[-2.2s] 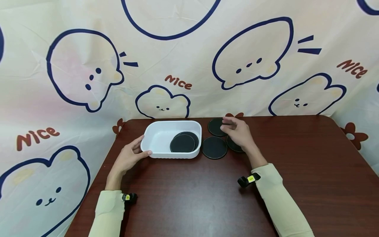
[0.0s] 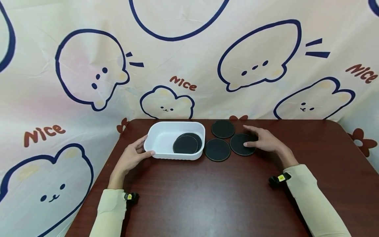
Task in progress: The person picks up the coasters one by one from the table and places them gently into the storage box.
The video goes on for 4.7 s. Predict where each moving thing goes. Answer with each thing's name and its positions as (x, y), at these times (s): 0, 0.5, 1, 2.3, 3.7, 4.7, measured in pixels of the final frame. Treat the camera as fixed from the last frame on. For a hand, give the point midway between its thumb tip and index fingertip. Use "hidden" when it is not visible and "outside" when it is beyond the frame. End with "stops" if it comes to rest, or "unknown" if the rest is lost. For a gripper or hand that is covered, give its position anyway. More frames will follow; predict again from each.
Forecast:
round black coaster: (243, 144) (243, 145) (246, 143) (253, 133) (235, 131) (207, 132)
right hand: (239, 135) (240, 139) (243, 136) (259, 127) (242, 127) (213, 127)

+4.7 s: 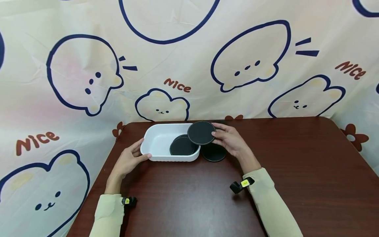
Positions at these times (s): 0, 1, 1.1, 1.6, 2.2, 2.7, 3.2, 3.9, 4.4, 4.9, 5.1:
round black coaster: (202, 133) (180, 137) (180, 137) (183, 138) (184, 139) (182, 141) (182, 145) stops
right hand: (208, 128) (187, 132) (187, 132) (188, 132) (185, 132) (185, 133) (188, 131) (205, 128) (215, 129) (222, 132) (223, 133)

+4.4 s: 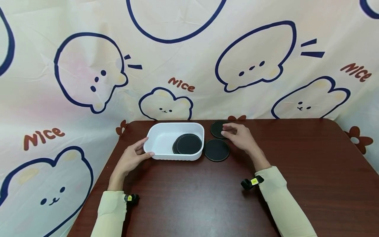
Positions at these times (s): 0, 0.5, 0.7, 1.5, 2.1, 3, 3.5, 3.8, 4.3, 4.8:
round black coaster: (217, 150) (217, 150) (217, 150) (217, 150) (217, 150) (216, 153) (216, 149) (216, 148) (216, 142) (217, 139)
right hand: (219, 129) (225, 132) (227, 133) (224, 136) (217, 140) (216, 146) (217, 145) (218, 142) (220, 135) (222, 133)

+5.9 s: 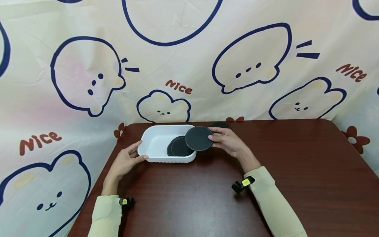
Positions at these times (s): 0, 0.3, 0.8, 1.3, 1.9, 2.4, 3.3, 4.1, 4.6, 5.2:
round black coaster: (200, 138) (191, 139) (182, 139) (181, 141) (182, 143) (183, 146) stops
right hand: (205, 132) (196, 133) (188, 133) (186, 134) (183, 136) (191, 132) (217, 125) (220, 123) (218, 127) (221, 127)

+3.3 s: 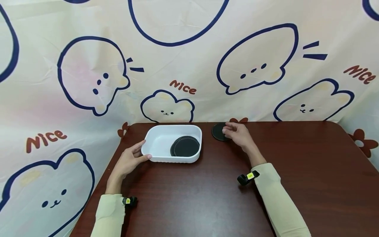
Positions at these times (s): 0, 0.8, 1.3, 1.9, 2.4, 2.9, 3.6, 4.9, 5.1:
round black coaster: (221, 132) (221, 132) (223, 131) (225, 131) (226, 135) (230, 139) (232, 138) (226, 142) (222, 143)
right hand: (221, 126) (224, 124) (221, 128) (225, 127) (229, 130) (235, 133) (236, 134) (230, 137) (226, 137)

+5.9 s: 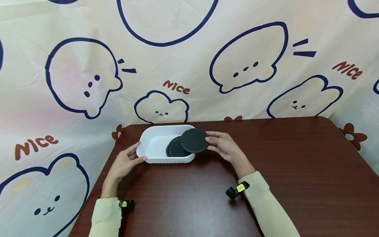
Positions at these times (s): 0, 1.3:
round black coaster: (195, 140) (178, 142)
right hand: (202, 135) (183, 134)

